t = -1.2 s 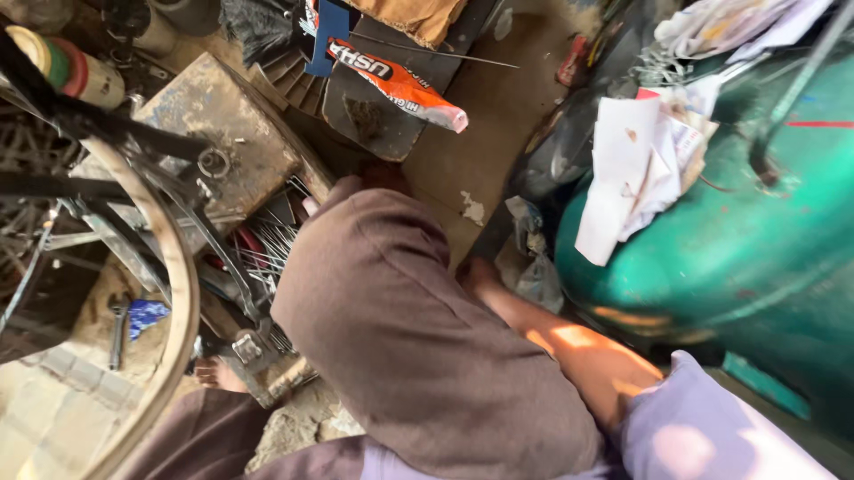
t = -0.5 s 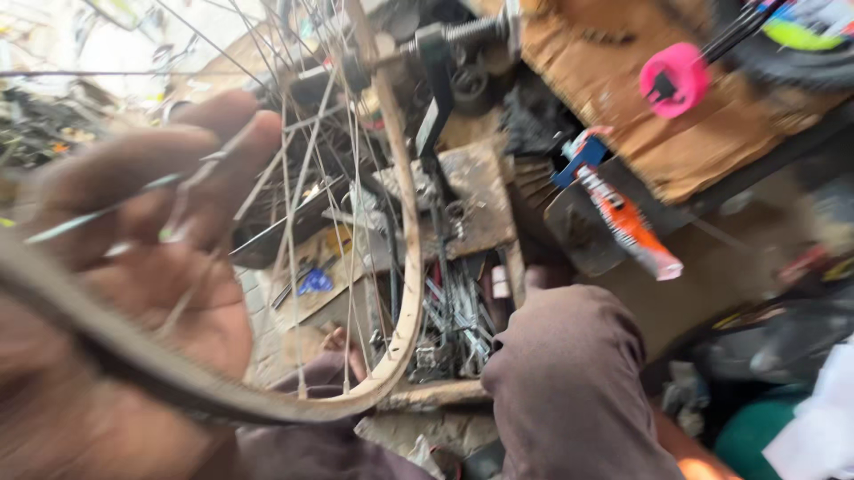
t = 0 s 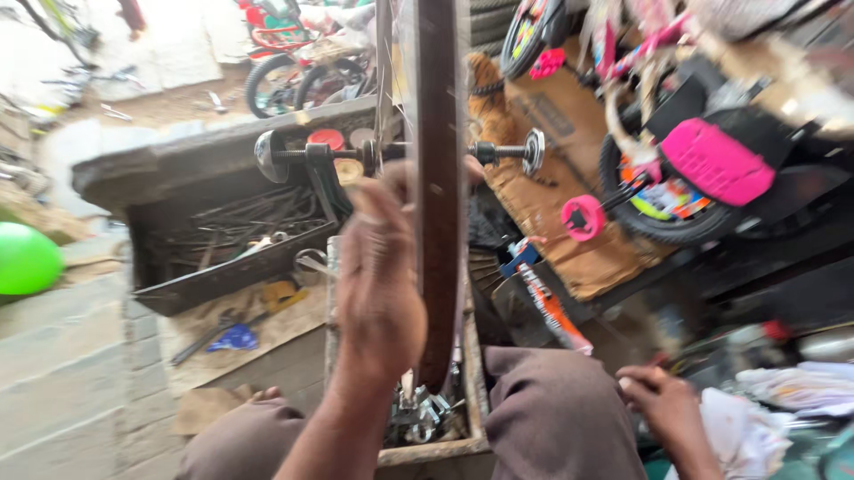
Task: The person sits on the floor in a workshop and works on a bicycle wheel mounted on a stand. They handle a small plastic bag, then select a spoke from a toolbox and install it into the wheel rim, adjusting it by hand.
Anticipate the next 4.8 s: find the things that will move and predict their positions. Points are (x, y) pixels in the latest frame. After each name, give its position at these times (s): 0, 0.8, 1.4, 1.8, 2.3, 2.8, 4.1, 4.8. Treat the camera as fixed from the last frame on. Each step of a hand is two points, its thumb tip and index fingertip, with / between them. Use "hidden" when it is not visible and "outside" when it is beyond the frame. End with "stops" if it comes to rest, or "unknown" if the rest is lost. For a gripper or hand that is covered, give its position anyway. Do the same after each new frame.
spoked bicycle wheel: (434, 167) (448, 156) (440, 149) (442, 137) (448, 137) (440, 141) stops
left hand: (363, 200)/(458, 187) (337, 276)/(403, 245) (343, 279)/(412, 261) (359, 275)/(421, 268) (384, 278)/(431, 251) (374, 299)/(409, 245) (371, 321)/(420, 262) (357, 323)/(415, 245)
right hand: (624, 382)/(621, 373) (406, 298)/(399, 264) (403, 295)/(394, 257) (442, 270)/(446, 245) (475, 263)/(486, 225) (464, 266)/(484, 226) (481, 257)/(511, 210) (506, 231)/(523, 204)

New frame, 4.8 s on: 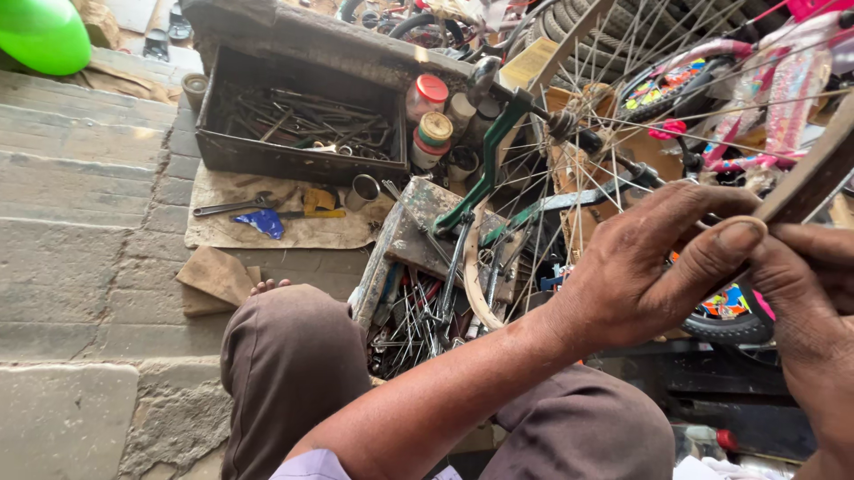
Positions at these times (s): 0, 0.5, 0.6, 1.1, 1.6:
left hand: (746, 248)/(743, 220) (736, 235)/(739, 228) (735, 230)/(736, 226) (731, 218)/(743, 218) (739, 227)/(749, 219)

